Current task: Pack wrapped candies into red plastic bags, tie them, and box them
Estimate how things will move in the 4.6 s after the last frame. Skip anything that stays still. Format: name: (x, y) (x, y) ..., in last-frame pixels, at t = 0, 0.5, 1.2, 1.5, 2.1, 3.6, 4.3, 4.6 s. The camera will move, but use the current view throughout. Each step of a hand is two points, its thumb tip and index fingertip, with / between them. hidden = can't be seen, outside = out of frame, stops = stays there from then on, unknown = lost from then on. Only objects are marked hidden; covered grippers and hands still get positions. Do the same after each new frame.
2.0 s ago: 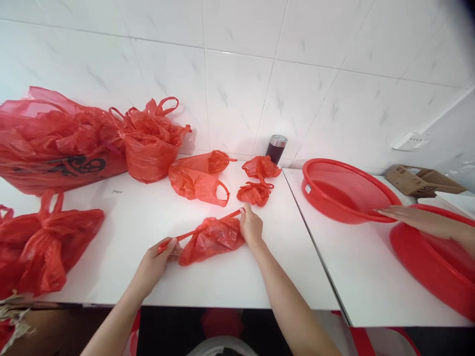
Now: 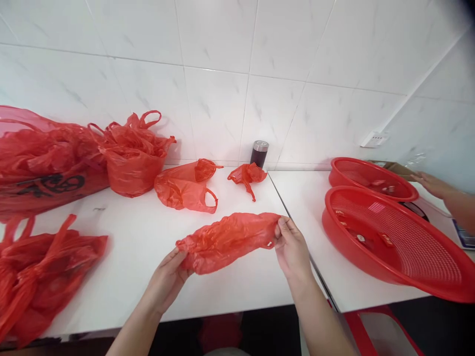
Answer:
red plastic bag: (229, 240) (239, 234) (223, 237) (225, 234) (239, 258) hidden hidden (267, 262)
handful of wrapped candies: (361, 237) (361, 237) (361, 237) (361, 237) (361, 237) (312, 228) (305, 224) (308, 194)
left hand: (189, 246)/(195, 242) (224, 242)/(228, 244) (176, 240)/(172, 236) (212, 245)/(218, 238) (196, 271)/(219, 251) unknown
right hand: (283, 218)/(279, 227) (219, 265)/(211, 266) (266, 243)/(254, 226) (245, 237)/(246, 229) (349, 239)/(356, 227) (313, 238)/(312, 222) (300, 231)/(292, 225) (303, 195)/(300, 197)

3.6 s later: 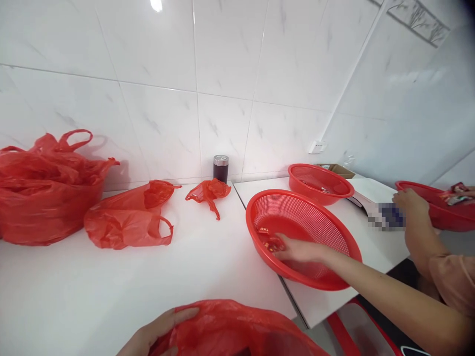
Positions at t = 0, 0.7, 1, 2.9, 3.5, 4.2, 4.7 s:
red plastic bag: hidden hidden (228, 298) (224, 289) (206, 297) (142, 337) (124, 344)
handful of wrapped candies: (272, 243) (266, 240) (263, 208) (196, 306) (196, 306) hidden hidden
right hand: (276, 252)/(275, 234) (265, 246)/(258, 241) (262, 208)/(260, 210) (258, 222)/(257, 219) (262, 321)/(246, 295) (230, 238)/(220, 225) (134, 279)/(139, 259)

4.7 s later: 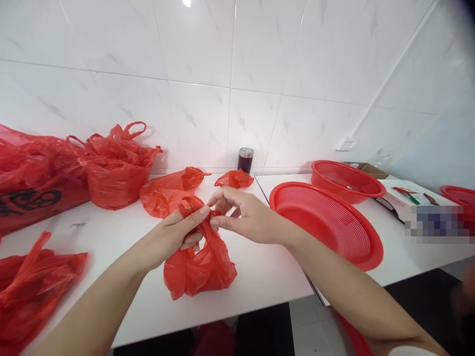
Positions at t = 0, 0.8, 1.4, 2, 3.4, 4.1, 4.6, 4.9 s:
red plastic bag: (200, 262) (216, 265) (215, 255) (217, 266) (87, 280) stops
large red plastic bag: (165, 196) (165, 196) (165, 196) (165, 196) (165, 196) (165, 196) (173, 221) (185, 229)
red plastic bag: (192, 177) (192, 177) (192, 177) (192, 177) (192, 177) (192, 177) (211, 212) (233, 235)
left hand: (213, 211)/(203, 241) (194, 236)/(211, 230) (179, 256)/(190, 257) (199, 241)/(198, 254) unknown
right hand: (210, 221)/(210, 210) (207, 239)/(198, 237) (244, 214)/(237, 220) (238, 232)/(231, 232) (202, 213)/(199, 212) (206, 223)/(201, 221) (200, 223)/(198, 216) (219, 225)/(218, 225)

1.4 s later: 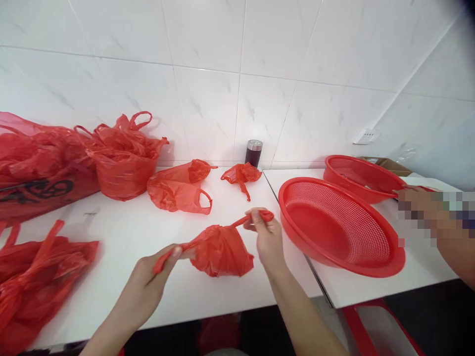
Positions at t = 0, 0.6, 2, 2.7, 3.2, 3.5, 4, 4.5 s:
red plastic bag: (220, 251) (222, 262) (96, 269) stops
large red plastic bag: (175, 191) (175, 191) (175, 191) (175, 191) (174, 214) (186, 224) (193, 229) (210, 253)
red plastic bag: (199, 170) (199, 170) (199, 170) (199, 170) (215, 205) (237, 232) (260, 152) (234, 190)
left hand: (184, 251)/(196, 252) (205, 236)/(203, 249) unknown
right hand: (252, 211)/(245, 216) (245, 227)/(237, 227) (208, 206)/(205, 205) (212, 217)/(206, 215) (205, 217)/(204, 210) (226, 220)/(224, 220) (262, 156)/(261, 151) (249, 265)/(220, 238)

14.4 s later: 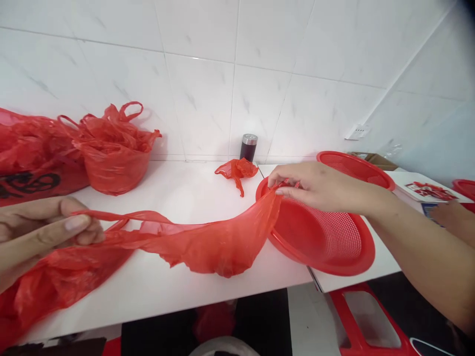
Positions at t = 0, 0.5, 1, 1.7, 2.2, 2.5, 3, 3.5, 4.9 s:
red plastic bag: (212, 242) (180, 253) (157, 263) (195, 259) (191, 255) (190, 263) (194, 256) (190, 259) (117, 213)
red plastic bag: (237, 169) (237, 169) (237, 169) (237, 169) (237, 169) (237, 169) (237, 169) (237, 169) (213, 211)
right hand: (278, 191)/(271, 193) (159, 186)/(148, 181) (174, 266)/(172, 258) (207, 211)/(204, 218) (225, 203)/(223, 208) (197, 229)/(197, 226) (207, 215)/(206, 222) (220, 207)/(216, 217) (221, 228)/(216, 230)

